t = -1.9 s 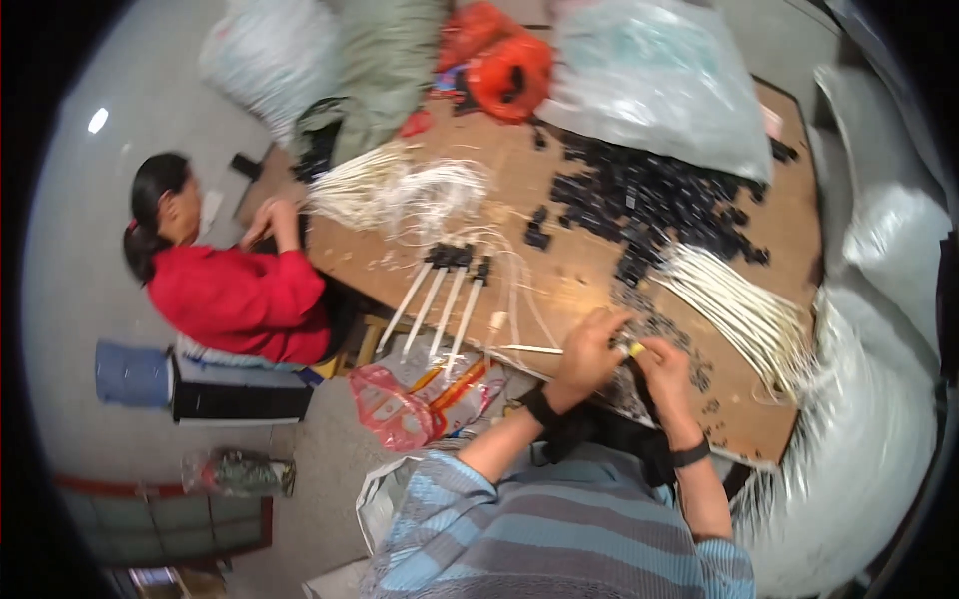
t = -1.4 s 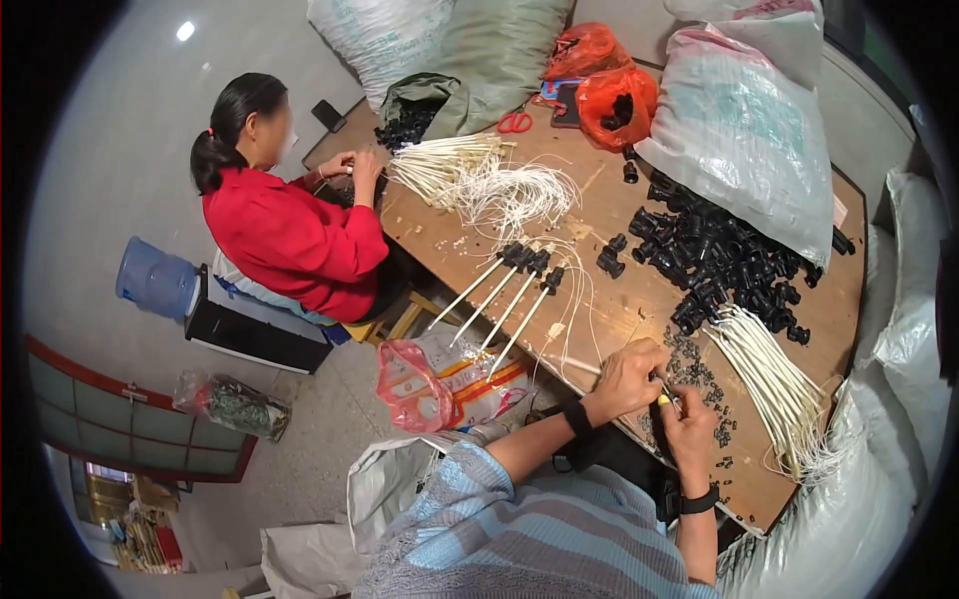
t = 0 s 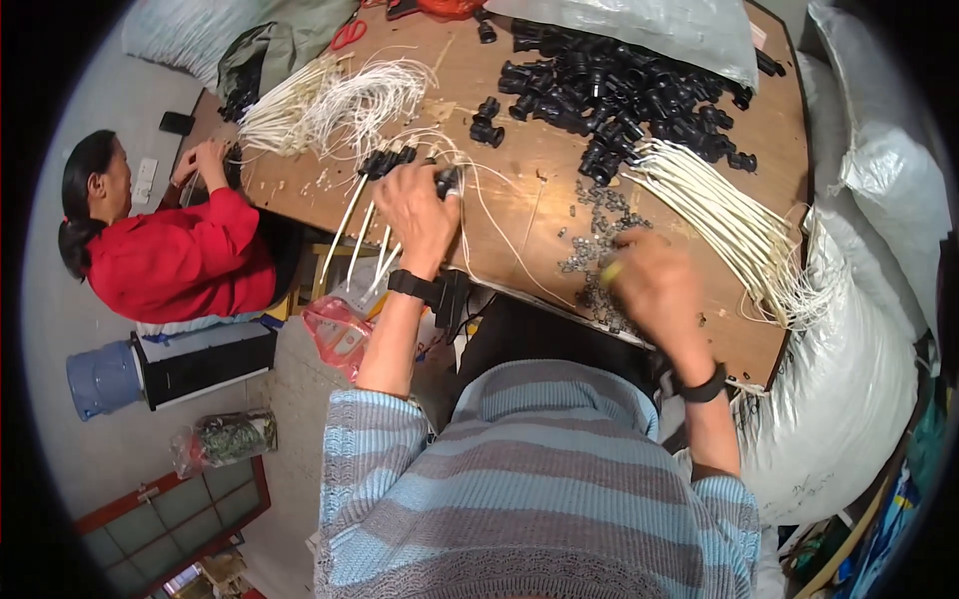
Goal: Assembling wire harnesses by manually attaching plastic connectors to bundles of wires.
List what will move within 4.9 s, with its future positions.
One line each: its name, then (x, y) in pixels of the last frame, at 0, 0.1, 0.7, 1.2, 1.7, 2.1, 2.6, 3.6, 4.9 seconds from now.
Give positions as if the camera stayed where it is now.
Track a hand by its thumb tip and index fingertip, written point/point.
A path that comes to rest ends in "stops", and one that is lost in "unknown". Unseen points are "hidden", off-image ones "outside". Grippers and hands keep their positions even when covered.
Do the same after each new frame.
black plastic connector: (592, 162) (592, 162) (568, 180) (587, 240) (546, 213) (579, 243) (595, 261) (598, 282) (610, 268)
white sleeved wire: hidden hidden (663, 224) (612, 259) (574, 195) (613, 225) (603, 259) (545, 282) (569, 272)
left hand: (459, 191)/(453, 173) (489, 193)/(491, 164) (562, 188)/(571, 165) (570, 231)/(589, 227) (555, 229)/(565, 209) (579, 259)/(588, 242) (571, 267)/(600, 250) (511, 242)/(514, 222) (558, 231)/(568, 210)
right hand: (645, 255)/(644, 244) (595, 302)/(594, 281) (695, 268)/(698, 263) (643, 286)/(640, 258) (725, 269)/(717, 272) (613, 282)/(616, 270) (620, 273)/(620, 267) (624, 273)/(620, 265) (628, 265)/(624, 263)

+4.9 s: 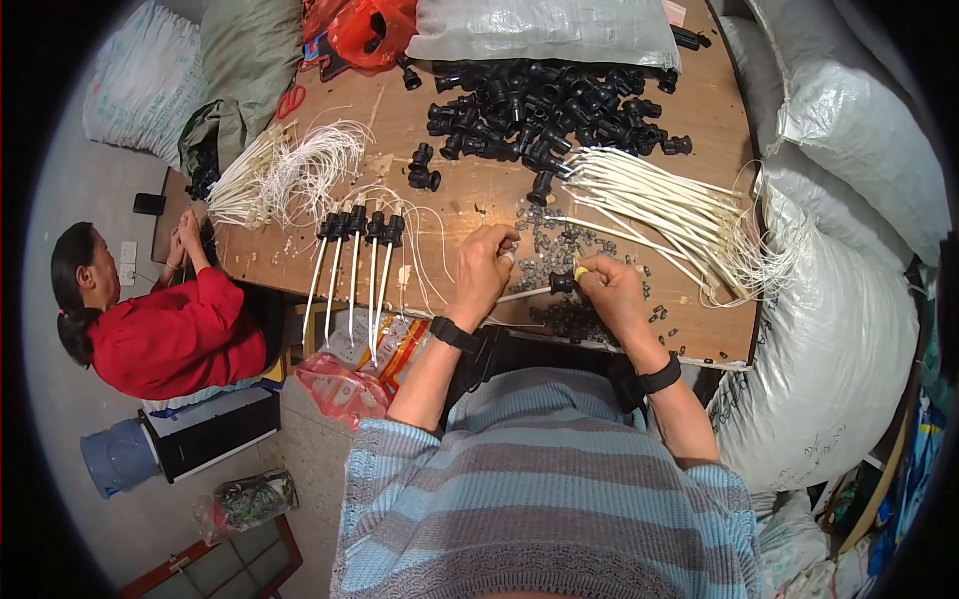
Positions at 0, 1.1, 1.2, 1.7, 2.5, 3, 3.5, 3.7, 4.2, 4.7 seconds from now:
black plastic connector: (563, 282) (556, 278) (556, 280) (524, 277) hidden hidden (426, 309) (378, 269) (382, 226) (382, 226)
white sleeved wire: (524, 294) (545, 272) (544, 270) (449, 284) (432, 335) (447, 337) (441, 278) (392, 259) (377, 279) (377, 279)
black plastic connector: (539, 187) (539, 187) (539, 187) (539, 187) (539, 187) (539, 187) (539, 187) (539, 187) (539, 187) (507, 204)
left hand: (507, 257)/(512, 235) (553, 275)/(561, 257) (540, 271)/(551, 258) (518, 289)/(533, 260) (479, 338)/(474, 315) (489, 339)/(480, 331) (417, 325)/(408, 303) (374, 287)/(363, 269) (494, 218)/(497, 197) (504, 214)/(515, 187)
right hand: (579, 275)/(576, 273) (570, 273)/(568, 268) (563, 282)/(566, 277) (564, 293)/(549, 266) (498, 331)/(491, 323) (508, 324)/(513, 316) (536, 251)/(528, 246) (556, 247)/(551, 240) (604, 285)/(602, 266) (650, 259)/(648, 241)

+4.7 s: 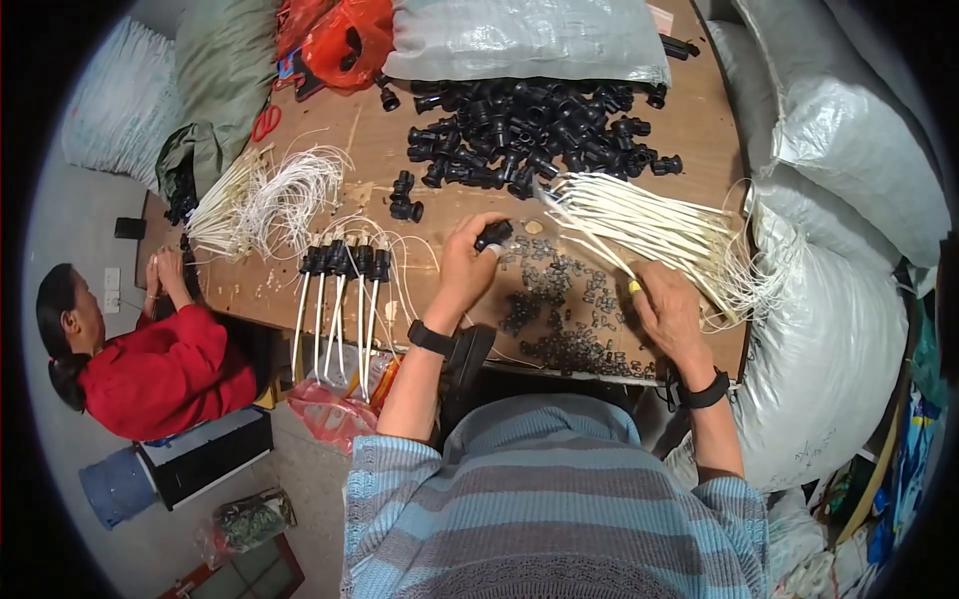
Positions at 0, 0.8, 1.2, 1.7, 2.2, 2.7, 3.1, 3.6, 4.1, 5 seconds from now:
black plastic connector: (493, 234) (506, 259) (513, 272) (469, 301) (500, 316) (534, 317) (544, 311) (550, 321) (557, 330) (555, 321)
white sleeved wire: (592, 241) (579, 296) (523, 247) (468, 273) (519, 285) (555, 301) (450, 354) (441, 363) (515, 349) (464, 347)
left hand: (490, 244)/(501, 216) (541, 303)/(556, 282) (513, 277)/(527, 267) (476, 310)/(472, 295) (503, 336)/(508, 303) (518, 335)/(536, 302) (526, 340)/(547, 300) (523, 344)/(534, 335) (496, 294)/(509, 277) (541, 304)/(542, 278)
right hand: (640, 289)/(639, 271) (609, 293)/(608, 284) (579, 307)/(579, 288) (517, 319)/(503, 304) (545, 333)/(540, 325) (563, 324)/(555, 307) (563, 329)/(554, 312) (553, 341)/(545, 323) (575, 324)/(573, 317) (561, 313)/(557, 306)

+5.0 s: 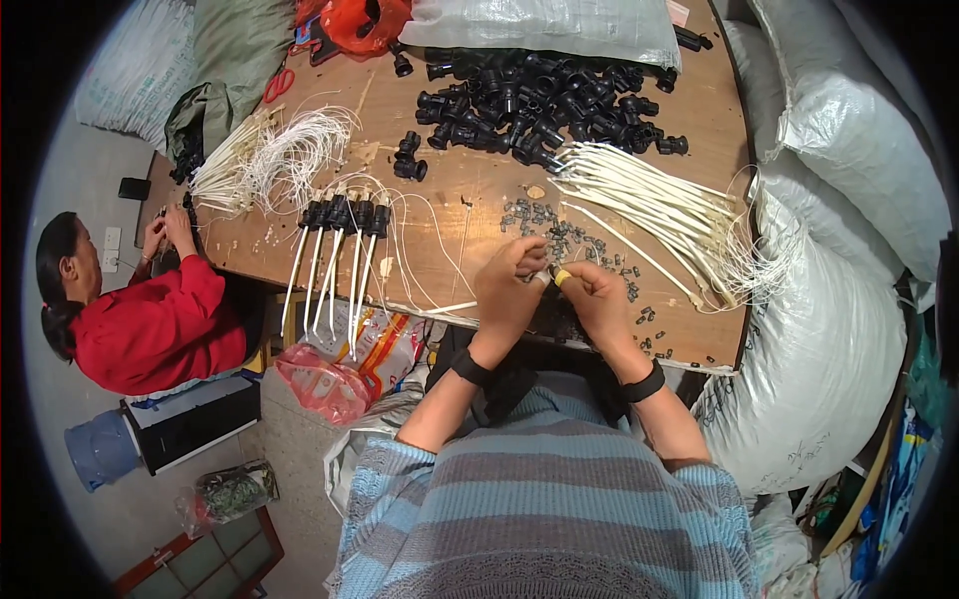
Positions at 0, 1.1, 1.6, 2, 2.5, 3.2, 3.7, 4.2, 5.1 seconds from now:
black plastic connector: (551, 288) (532, 274) (510, 284) (489, 293) (465, 304) (493, 294) (425, 258) (363, 224) (369, 216)
white sleeved wire: (457, 307) (444, 291) (431, 290) (393, 303) (385, 353) (404, 338) (411, 329) (339, 322) (358, 271)
black plastic connector: (411, 169) (411, 169) (411, 169) (411, 169) (411, 169) (411, 169) (411, 169) (411, 169) (463, 217)
white sleeved wire: (634, 246) (634, 246) (634, 246) (634, 246) (634, 246) (634, 246) (634, 246) (634, 246) (560, 218)
left hand: (538, 269)/(541, 243) (526, 279)/(534, 269) (493, 277)/(491, 273) (451, 297)/(436, 287) (453, 326)/(449, 300) (469, 324)/(463, 306) (470, 342)/(473, 317) (353, 247)/(338, 230) (467, 226)/(474, 197)
right hand: (559, 279)/(555, 273) (555, 288)/(551, 274) (531, 287)/(523, 269) (495, 252)/(512, 234) (496, 308)/(472, 295) (501, 306)/(483, 292) (492, 331)/(488, 321) (531, 275)/(527, 262) (614, 267)/(602, 250)

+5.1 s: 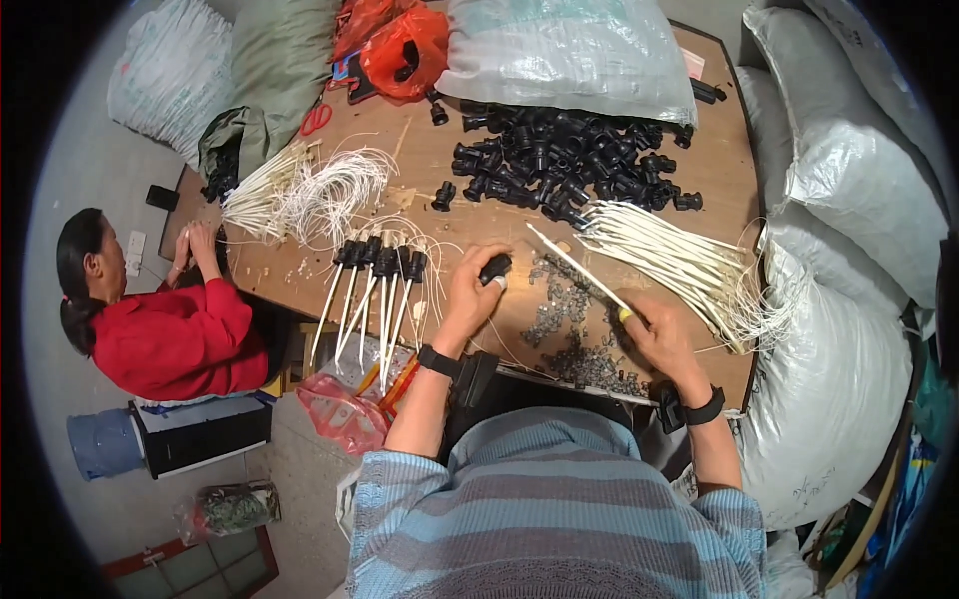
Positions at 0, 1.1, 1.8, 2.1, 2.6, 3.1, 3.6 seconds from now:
black plastic connector: (494, 268) (497, 297) (538, 319) (545, 322) (562, 333) (555, 347) (574, 333)
white sleeved wire: (584, 273) (513, 274) (566, 294) (569, 309) (468, 351) (502, 348) (532, 346)
left hand: (497, 276)/(505, 249) (515, 312)/(513, 295) (541, 331)/(545, 314) (523, 333)/(545, 310) (538, 346)/(564, 321) (545, 332)/(551, 319) (534, 304)/(540, 288)
right hand: (631, 319)/(621, 303) (617, 310)/(615, 301) (575, 346)/(573, 333) (581, 334)/(579, 324) (570, 348)/(564, 332) (573, 345)/(570, 336) (590, 328)/(589, 323)

